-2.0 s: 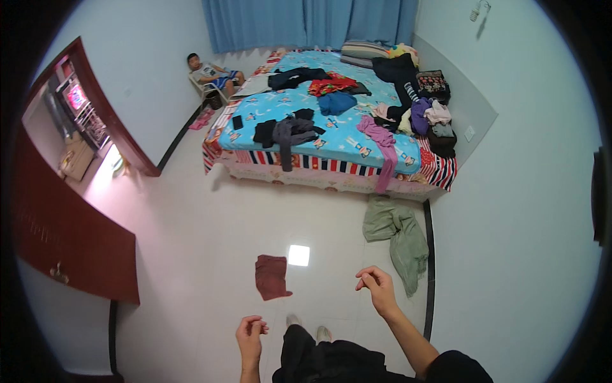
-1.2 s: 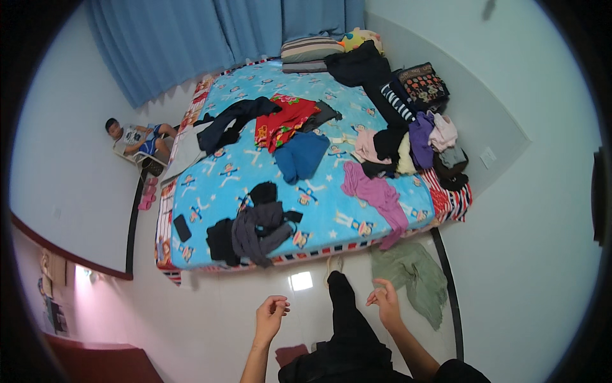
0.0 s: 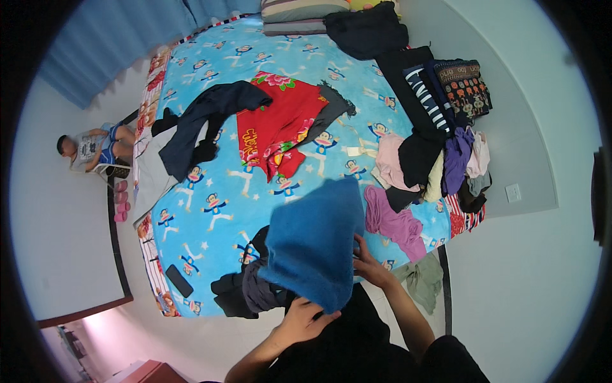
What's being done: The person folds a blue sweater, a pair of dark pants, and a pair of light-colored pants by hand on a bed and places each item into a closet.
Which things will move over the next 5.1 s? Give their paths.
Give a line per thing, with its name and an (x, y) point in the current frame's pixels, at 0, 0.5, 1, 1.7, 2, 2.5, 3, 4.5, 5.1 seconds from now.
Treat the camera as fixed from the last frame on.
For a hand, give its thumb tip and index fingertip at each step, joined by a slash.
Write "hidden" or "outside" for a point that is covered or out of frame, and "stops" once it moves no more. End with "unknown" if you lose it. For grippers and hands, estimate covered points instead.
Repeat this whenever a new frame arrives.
blue sweater: (314, 244) (264, 217) (266, 157) (403, 82) (294, 138) (278, 163) (290, 180) (307, 211) (301, 193)
left hand: (336, 312)/(337, 303) (306, 297)/(290, 293) (101, 338)/(133, 296) (283, 322)/(296, 326) (266, 276)/(271, 275) (307, 206)/(308, 213) (292, 267)/(293, 262) (258, 190)/(249, 193) (198, 194)/(200, 193)
right hand: (348, 259)/(351, 236) (281, 289)/(307, 237) (398, 190)/(404, 179) (205, 43)/(177, 45) (244, 151)/(235, 140) (330, 169)/(334, 171) (336, 240)/(338, 245) (343, 154)/(346, 153) (369, 123)/(373, 119)

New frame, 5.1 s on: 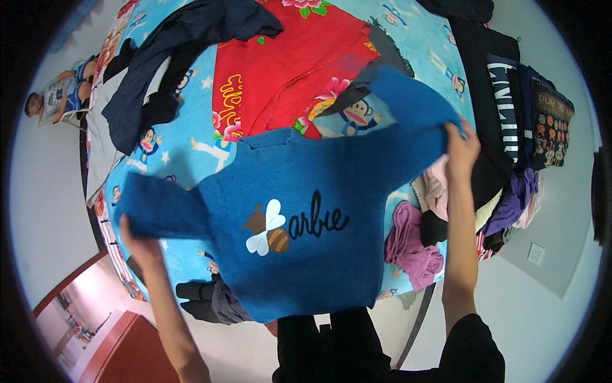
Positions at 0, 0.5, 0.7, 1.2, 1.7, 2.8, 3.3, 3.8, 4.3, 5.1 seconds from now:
blue sweater: (298, 220) (295, 222) (296, 222) (290, 225) (297, 225) (296, 232) (297, 240) (297, 269) (290, 218) (281, 205)
left hand: (123, 214)/(130, 201) (137, 263)/(145, 260) (142, 247)/(147, 243) (123, 248)/(126, 241) (118, 250)/(121, 241) (296, 229)/(290, 199) (249, 323)/(238, 322) (252, 339)/(237, 330) (190, 215)/(196, 212) (197, 213)/(198, 218)
right hand: (447, 122)/(452, 115) (447, 166)/(436, 171) (460, 161)/(451, 161) (482, 161)/(477, 155) (248, 220)/(232, 203) (353, 177)/(356, 172) (382, 278)/(386, 274) (388, 306)/(393, 295) (380, 159)/(375, 159) (348, 149)/(360, 143)

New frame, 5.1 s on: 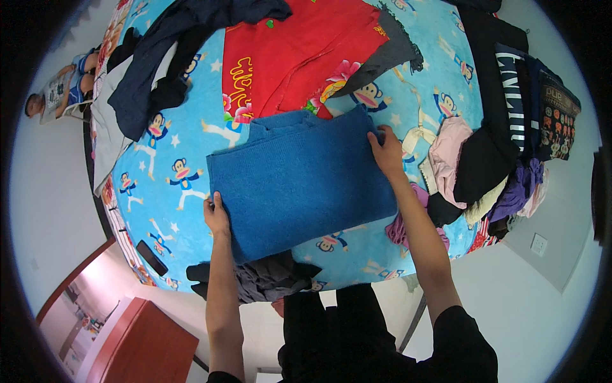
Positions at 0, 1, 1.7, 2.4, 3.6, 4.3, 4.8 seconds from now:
blue sweater: (301, 184) (320, 237) outside outside outside outside outside
left hand: (218, 190)/(218, 195) (339, 278)/(310, 242) outside outside outside outside outside
right hand: (368, 132)/(380, 127) (333, 257)/(347, 216) outside outside outside outside outside

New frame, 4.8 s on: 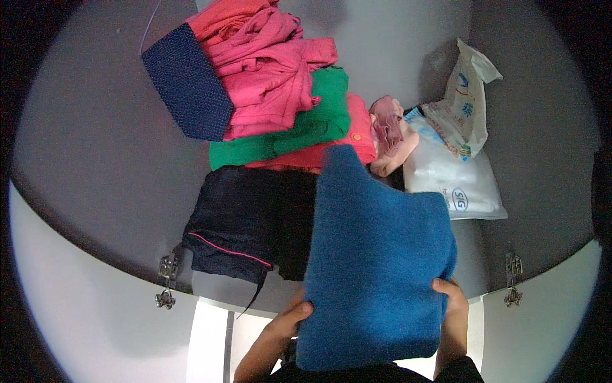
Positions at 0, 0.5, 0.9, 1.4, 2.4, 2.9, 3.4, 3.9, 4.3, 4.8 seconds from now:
blue sweater: (375, 268) (342, 259) (328, 252) (318, 245) (426, 258) (427, 251) (425, 234) (426, 240) (417, 250) (427, 230)
left hand: (307, 303)/(318, 279) (268, 295)/(284, 273) (242, 294)/(264, 278) (219, 305)/(243, 269) (396, 242)/(382, 234) (409, 271)/(399, 232) (420, 292)/(448, 251) (443, 285)/(449, 235) (440, 259)/(439, 224) (435, 292)/(443, 249)
right hand: (430, 280)/(421, 258) (395, 256)/(382, 237) (376, 251)/(358, 238) (344, 297)/(344, 276) (451, 276)/(455, 267) (487, 262)/(475, 258) (478, 249)/(487, 241) (478, 271)/(498, 256) (444, 236)/(460, 210) (461, 260)/(475, 234)

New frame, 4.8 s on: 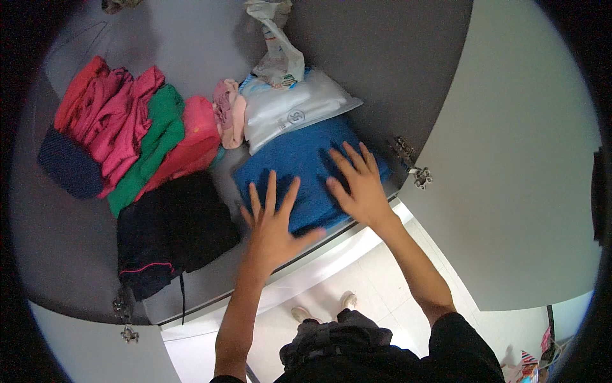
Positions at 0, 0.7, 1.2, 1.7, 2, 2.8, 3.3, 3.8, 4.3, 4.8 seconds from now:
left hand: (316, 226)/(297, 180) (295, 252)/(284, 214) (446, 352)/(455, 339) outside unknown
right hand: (328, 181)/(332, 148) (349, 230)/(354, 191) (477, 369)/(487, 358) unknown

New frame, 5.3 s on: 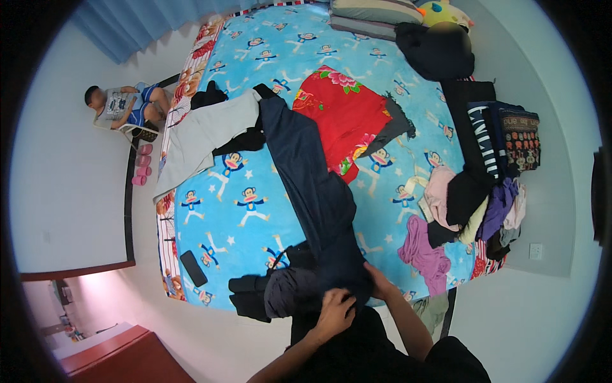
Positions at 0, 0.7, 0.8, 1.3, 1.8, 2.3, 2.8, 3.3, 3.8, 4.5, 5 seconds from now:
dark navy pants: (316, 196) (333, 233) (341, 238) (333, 127) (377, 39) (369, 10) outside (469, 40) (476, 95) (493, 153) (451, 138)
left hand: (354, 306)/(357, 296) (320, 317)/(306, 306) (324, 324)/(309, 314) unknown
right hand: (363, 260)/(352, 261) (406, 311)/(403, 294) (430, 314)/(424, 303) (531, 335)/(563, 302) unknown

